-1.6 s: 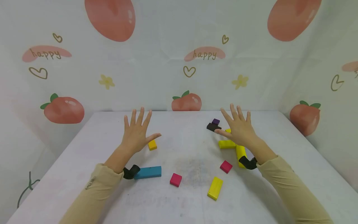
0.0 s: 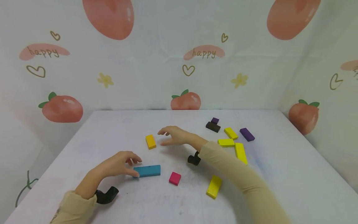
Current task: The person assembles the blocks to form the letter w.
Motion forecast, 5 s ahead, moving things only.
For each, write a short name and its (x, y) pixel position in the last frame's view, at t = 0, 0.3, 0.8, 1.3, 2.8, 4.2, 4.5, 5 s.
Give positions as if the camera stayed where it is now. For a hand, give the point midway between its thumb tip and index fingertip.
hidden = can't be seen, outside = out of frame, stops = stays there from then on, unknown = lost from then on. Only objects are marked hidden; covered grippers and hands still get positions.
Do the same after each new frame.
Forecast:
long blue block: (147, 171) (147, 171) (147, 171) (152, 166) (157, 159) (158, 156) stops
left hand: (138, 171) (137, 172) (138, 174) (143, 165) (153, 162) stops
right hand: (157, 140) (152, 141) (148, 142) (148, 142) (149, 142) (149, 140) (149, 140) (154, 140)

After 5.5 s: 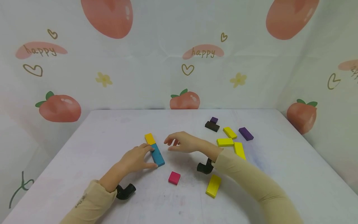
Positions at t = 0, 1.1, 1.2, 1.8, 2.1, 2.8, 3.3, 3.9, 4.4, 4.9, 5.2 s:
red square block: (175, 178) (175, 178) (175, 178) (174, 178) (174, 175) (171, 167) stops
right hand: (164, 148) (172, 176) (172, 176) (171, 180) (171, 177) (168, 170) (166, 168) (168, 168) (168, 168) (172, 164) (183, 163)

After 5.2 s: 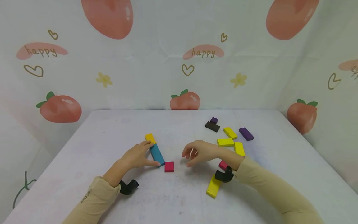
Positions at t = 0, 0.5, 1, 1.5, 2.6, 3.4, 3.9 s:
yellow rectangular block: (214, 187) (214, 187) (214, 187) (214, 186) (200, 164) (184, 154) (180, 153)
right hand: (184, 163) (205, 172) (210, 186) (212, 189) (198, 166) (181, 156) (177, 153)

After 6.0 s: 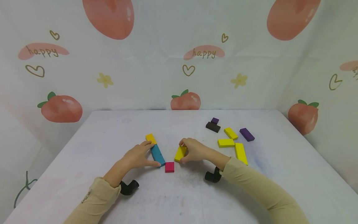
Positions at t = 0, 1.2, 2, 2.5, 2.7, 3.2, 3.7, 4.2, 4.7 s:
yellow rectangular block: (226, 143) (226, 143) (226, 143) (226, 143) (226, 143) (225, 143) (226, 143) (223, 142) (215, 140)
right hand: (178, 154) (177, 157) (184, 150) (212, 141) (219, 140) (222, 142) (223, 144) (221, 142) (213, 141)

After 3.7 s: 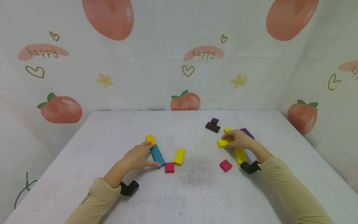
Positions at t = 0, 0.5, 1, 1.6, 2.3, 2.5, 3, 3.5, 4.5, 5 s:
yellow rectangular block: (225, 143) (223, 142) (215, 140) (202, 140) (192, 140) (190, 141) (187, 142) stops
right hand: (222, 144) (220, 142) (213, 142) (199, 142) (189, 142) (187, 142) (184, 143) (182, 142) stops

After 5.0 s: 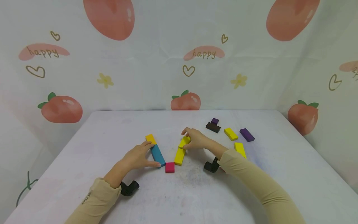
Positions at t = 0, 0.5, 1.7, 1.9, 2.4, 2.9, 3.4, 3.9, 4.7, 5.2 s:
small purple square block: (215, 121) (215, 121) (215, 121) (215, 121) (215, 121) (215, 121) (215, 121) (215, 121) (209, 121) (201, 127)
right hand: (181, 142) (183, 140) (185, 141) (188, 139) (203, 128) (215, 121) (216, 121) (216, 121) (210, 121) (201, 127)

